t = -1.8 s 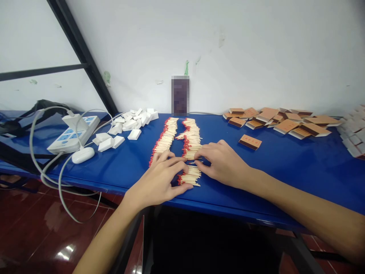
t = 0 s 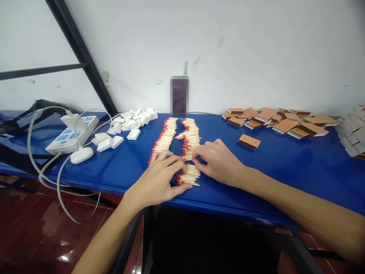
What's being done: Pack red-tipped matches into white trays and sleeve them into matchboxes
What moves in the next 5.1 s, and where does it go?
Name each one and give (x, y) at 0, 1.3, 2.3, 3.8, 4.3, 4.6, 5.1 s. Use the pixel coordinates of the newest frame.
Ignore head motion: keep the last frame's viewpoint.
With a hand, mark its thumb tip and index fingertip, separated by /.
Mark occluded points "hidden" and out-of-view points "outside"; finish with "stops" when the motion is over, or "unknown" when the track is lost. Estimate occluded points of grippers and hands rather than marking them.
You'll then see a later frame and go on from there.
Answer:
left hand: (192, 186)/(185, 176) (191, 185)/(184, 171) (185, 188)/(190, 162) (188, 179)/(185, 178) (184, 175)/(178, 181) stops
right hand: (196, 159)/(196, 163) (197, 163)/(197, 166) (190, 186)/(192, 169) (193, 178)/(193, 179) (193, 171)/(196, 173) (195, 171)/(195, 175) (196, 173)/(196, 177)

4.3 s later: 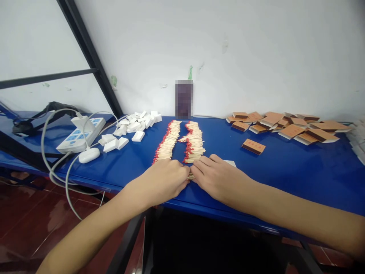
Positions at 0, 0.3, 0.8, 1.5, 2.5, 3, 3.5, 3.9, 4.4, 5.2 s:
bunch of red-tipped matches: (190, 176) (190, 177) (190, 178) (191, 181) (210, 163) (228, 163) stops
left hand: (187, 178)/(180, 183) (185, 179)/(181, 184) (187, 179)/(182, 183) (183, 179)/(183, 185) (197, 167)/(199, 166) (220, 165)/(217, 167) (221, 166)/(217, 166) (220, 165)/(221, 162) (222, 164)/(221, 166) (223, 163)/(222, 167)
right hand: (196, 174)/(198, 177) (197, 174)/(198, 178) (198, 176)/(198, 180) (202, 178)/(198, 182) (227, 167)/(222, 175) (234, 164)/(235, 171) unknown

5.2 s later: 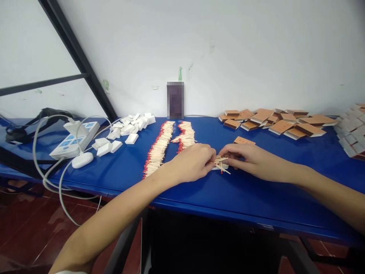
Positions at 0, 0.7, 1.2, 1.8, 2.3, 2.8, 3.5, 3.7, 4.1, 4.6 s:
single red-tipped match: (181, 180) (181, 180) (181, 180) (181, 180) (181, 180) (181, 180) (181, 180) (184, 178) (187, 172) (193, 177)
left hand: (213, 163)/(213, 166) (212, 162)/(211, 167) (212, 162)/(211, 167) (214, 164)/(213, 168) (215, 163)/(213, 167) (214, 163)/(217, 166) (188, 176)/(186, 171) (180, 177)/(179, 179) (184, 168)/(184, 169) (188, 178)/(185, 180)
right hand: (222, 160)/(220, 163) (233, 162)/(229, 156) (226, 168)/(222, 169) (225, 168)/(222, 167) (222, 164)/(225, 166) (225, 167)/(219, 162) (227, 167)/(218, 167) (227, 170)/(213, 169) (231, 174)/(216, 161) (234, 169)/(229, 164)

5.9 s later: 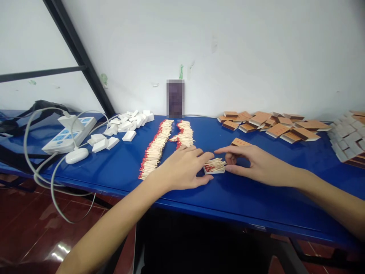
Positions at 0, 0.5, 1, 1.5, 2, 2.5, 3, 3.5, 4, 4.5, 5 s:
bunch of red-tipped matches: (214, 165) (211, 175) (210, 178) (210, 177) (209, 177) (210, 178) (210, 178) (213, 178) (215, 176) (214, 179) (209, 179)
white matchbox tray: (214, 168) (211, 178) (209, 179) (210, 180) (209, 180) (211, 181) (211, 181) (214, 181) (216, 179) (215, 181) (211, 181)
left hand: (212, 176)/(213, 160) (205, 184)/(210, 171) (210, 183)/(196, 182) (209, 185)/(203, 185) (209, 185)/(212, 175) (212, 185)/(217, 178) (213, 185)/(218, 170) (212, 186)/(214, 170) (206, 180)/(212, 168) (209, 183)/(214, 172) (213, 184)/(213, 173)
right hand: (224, 168)/(213, 154) (219, 187)/(204, 165) (218, 191)/(209, 176) (217, 189)/(208, 176) (220, 177)/(211, 174) (219, 180)/(211, 174) (217, 179)/(211, 174) (216, 175)/(215, 175) (219, 173)/(217, 176) (217, 171)/(214, 175) (217, 172)/(222, 178)

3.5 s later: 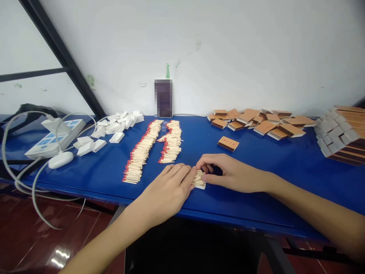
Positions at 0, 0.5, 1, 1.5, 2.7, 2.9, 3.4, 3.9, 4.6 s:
left hand: (195, 187)/(199, 171) (190, 182)/(197, 169) (193, 185)/(199, 173) (196, 186)/(197, 174) (190, 181)/(201, 174) (189, 180)/(198, 178) (189, 179)/(194, 177) (189, 179)/(195, 182) (194, 188)/(193, 185)
right hand: (200, 176)/(200, 176) (203, 174)/(201, 177) (201, 172)/(199, 176) (201, 173)/(206, 179) (199, 173)/(208, 179) (198, 174)/(207, 179) (198, 177)/(200, 177) stops

